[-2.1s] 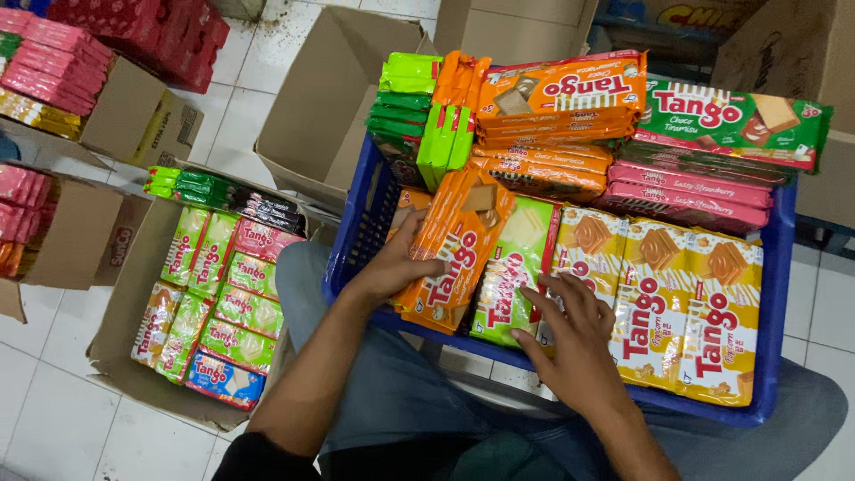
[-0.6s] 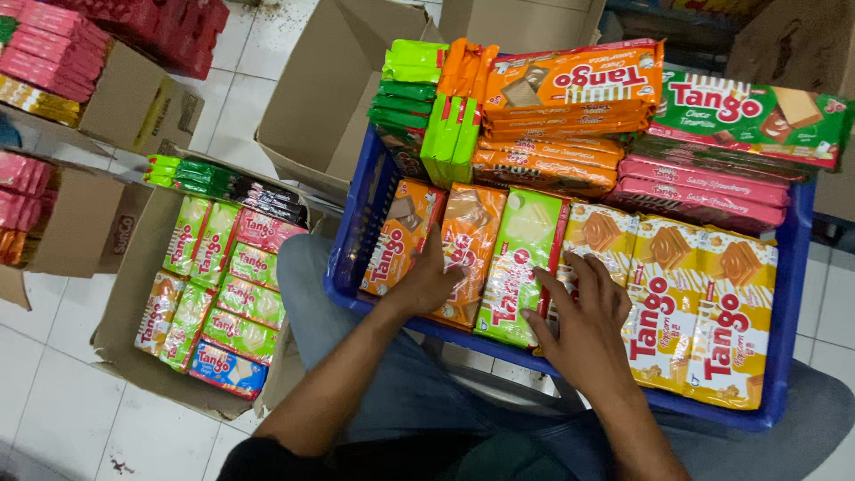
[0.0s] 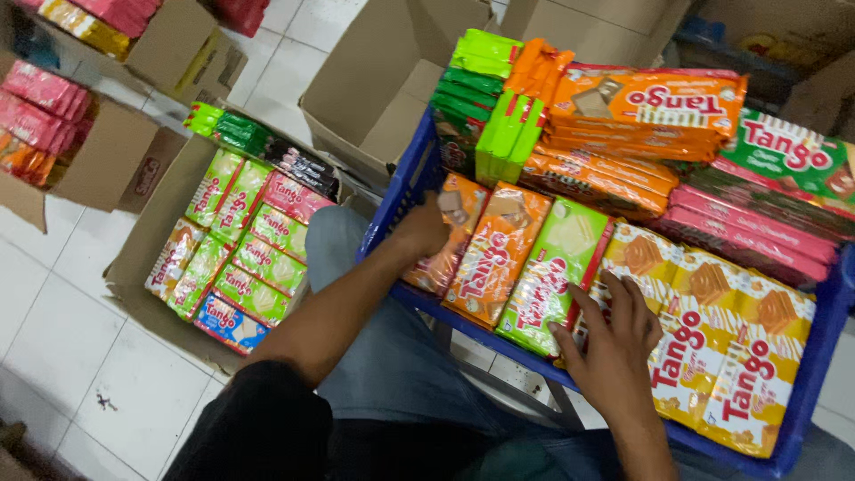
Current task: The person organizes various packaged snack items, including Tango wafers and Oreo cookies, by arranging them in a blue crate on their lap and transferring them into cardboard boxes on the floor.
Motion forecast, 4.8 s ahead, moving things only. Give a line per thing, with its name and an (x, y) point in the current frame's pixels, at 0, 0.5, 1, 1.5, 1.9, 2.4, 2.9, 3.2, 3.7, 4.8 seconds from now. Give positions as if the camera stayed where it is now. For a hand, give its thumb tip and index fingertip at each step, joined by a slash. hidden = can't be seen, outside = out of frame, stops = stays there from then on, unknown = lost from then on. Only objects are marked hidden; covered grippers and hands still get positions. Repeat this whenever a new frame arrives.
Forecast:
orange Tango wafer stack: (645, 107) (645, 107) (645, 107) (645, 107) (645, 107) (663, 90) (476, 240) (416, 220) (430, 218) (448, 230)
left hand: (448, 227)/(429, 193) (467, 234)/(425, 211) (469, 227)/(443, 212) (463, 213)/(440, 203) (521, 293)/(518, 239) (508, 279)/(505, 234) (460, 279)/(456, 215) (423, 224)/(408, 201) (438, 221)/(436, 200) (474, 246)/(451, 205)
right hand: (554, 329)/(569, 291) (550, 330)/(565, 292) (552, 334)/(569, 298) (555, 333)/(571, 294) (614, 199)/(647, 139) (651, 146)/(683, 42) (490, 298)/(522, 221) (500, 307)/(521, 239) (563, 300)/(582, 253) (548, 313)/(587, 261)

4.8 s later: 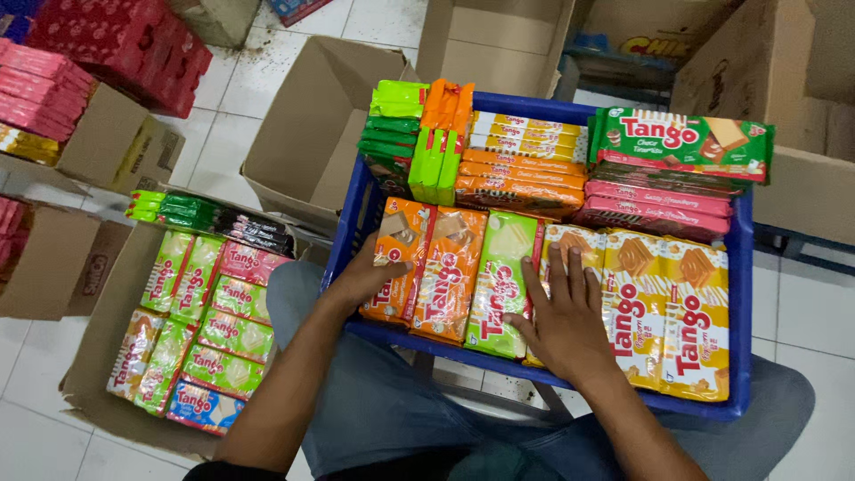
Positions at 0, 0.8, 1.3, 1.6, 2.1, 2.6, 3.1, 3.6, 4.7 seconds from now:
dark green Tango Choco Tiramisu stack: (681, 144) (681, 144) (681, 144) (678, 142) (697, 138) (665, 151) (471, 241) (442, 266) (528, 181)
left hand: (422, 270)/(397, 237) (421, 273)/(385, 229) (420, 280)/(381, 223) (423, 281)/(385, 223) (429, 284)/(391, 224) (432, 285)/(394, 222) (406, 244)/(392, 230) (414, 249)/(393, 231) (409, 266)/(382, 239)
right hand: (502, 316)/(525, 261) (501, 321)/(542, 262) (613, 205)/(633, 137) (657, 189)/(664, 112) (677, 180)/(690, 105) (656, 195)/(656, 112) (521, 250)/(449, 221) (461, 278)/(418, 274) (498, 262)/(499, 227)

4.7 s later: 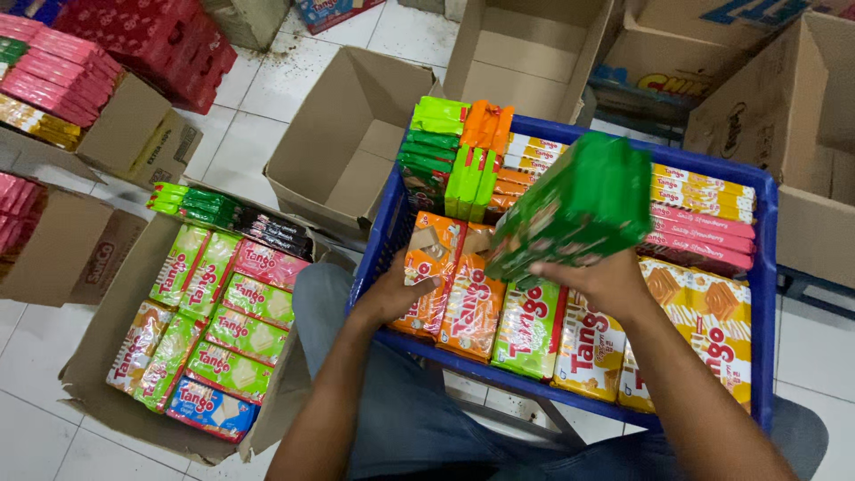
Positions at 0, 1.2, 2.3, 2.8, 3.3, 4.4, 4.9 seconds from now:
dark green Tango Choco Tiramisu stack: (574, 207) (698, 177) (707, 175) stops
light green Tango wafer pack: (530, 314) (530, 314) (530, 314) (530, 314) (540, 302) (565, 271) (562, 227)
left hand: (443, 280)/(413, 251) (448, 275)/(420, 233) (461, 281)/(426, 238) (458, 295)/(452, 253) (540, 338)/(531, 284) (525, 275)/(587, 251) (532, 340)/(545, 278)
right hand: (534, 283)/(540, 248) (647, 221)/(665, 134) (693, 219)/(682, 137) (661, 280)/(686, 242) (599, 318)/(608, 273) (586, 280)/(576, 229) (605, 239)/(600, 212)

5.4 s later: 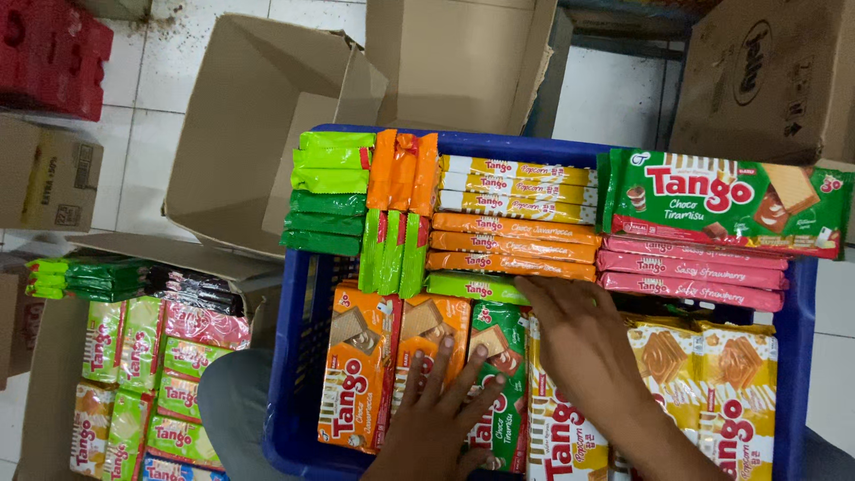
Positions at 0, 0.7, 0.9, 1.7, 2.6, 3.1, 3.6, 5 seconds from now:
yellow Tango popcorn wafer pack: (568, 405) (568, 405) (568, 405) (568, 405) (568, 405) (574, 424) (542, 360) (512, 282)
left hand: (494, 456)/(503, 381) (492, 460)/(503, 384) (491, 456)/(504, 385) (494, 462)/(505, 383) (521, 464)/(501, 389) (567, 451)/(545, 386) (547, 403)/(516, 360) (525, 413)/(511, 343)
right hand: (551, 326)/(518, 278) (498, 328)/(512, 292) (492, 322)/(520, 294) (460, 318)/(477, 288) (563, 395)/(575, 314) (567, 400)/(581, 374) (592, 405)/(585, 350) (512, 326)/(502, 285)

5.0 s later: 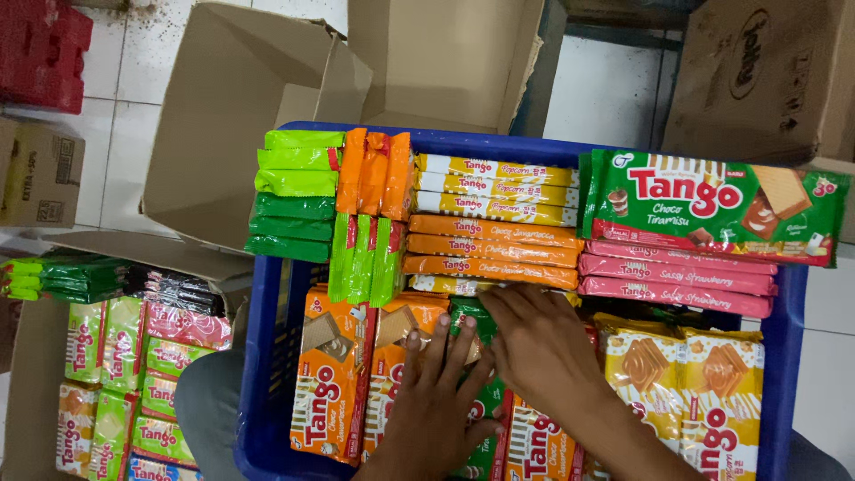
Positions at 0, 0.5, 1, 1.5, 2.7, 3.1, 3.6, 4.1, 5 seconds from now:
yellow Tango popcorn wafer pack: (641, 412) (641, 412) (641, 412) (641, 412) (579, 413) (838, 389) (688, 337) (666, 324) (666, 318)
left hand: (504, 426)/(489, 353) (501, 424)/(493, 349) (508, 427)/(495, 349) (509, 430)/(498, 353) outside/(577, 422) outside/(687, 426) outside/(729, 474) outside/(714, 465) outside/(682, 470)
right hand: (490, 337)/(481, 294) (473, 334)/(458, 285) (502, 332)/(507, 297) (510, 319)/(520, 312) (572, 423)/(627, 377) (853, 464)/outside (728, 355)/(700, 320) (662, 355)/(639, 296) (614, 354)/(598, 322)

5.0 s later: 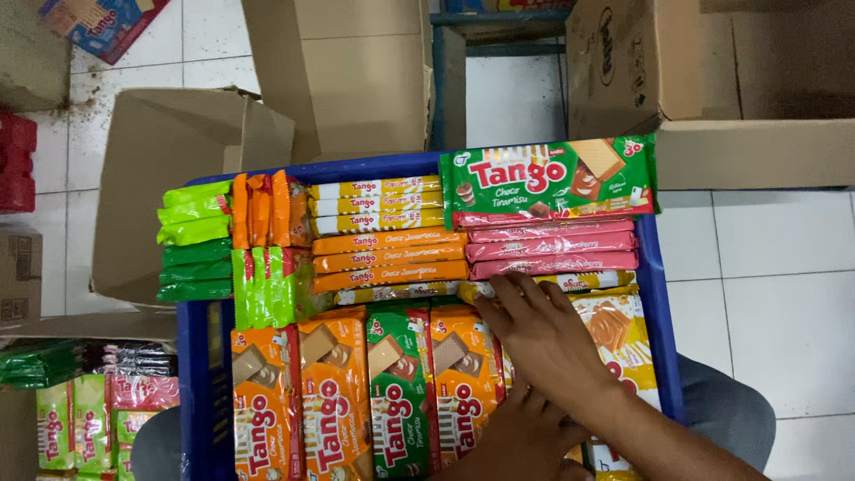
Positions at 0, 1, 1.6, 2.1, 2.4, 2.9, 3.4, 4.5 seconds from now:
left hand: (592, 477)/(594, 420) (432, 337)/(397, 295) (445, 322)/(417, 292) (426, 357)/(414, 296) (401, 401)/(368, 327) (398, 411)/(370, 334) stops
right hand: (499, 324)/(479, 298) (529, 319)/(485, 290) (489, 312)/(459, 283) (450, 336)/(437, 307) (375, 338)/(400, 305) (337, 344)/(366, 294) (358, 355)/(397, 312) (340, 361)/(359, 322)

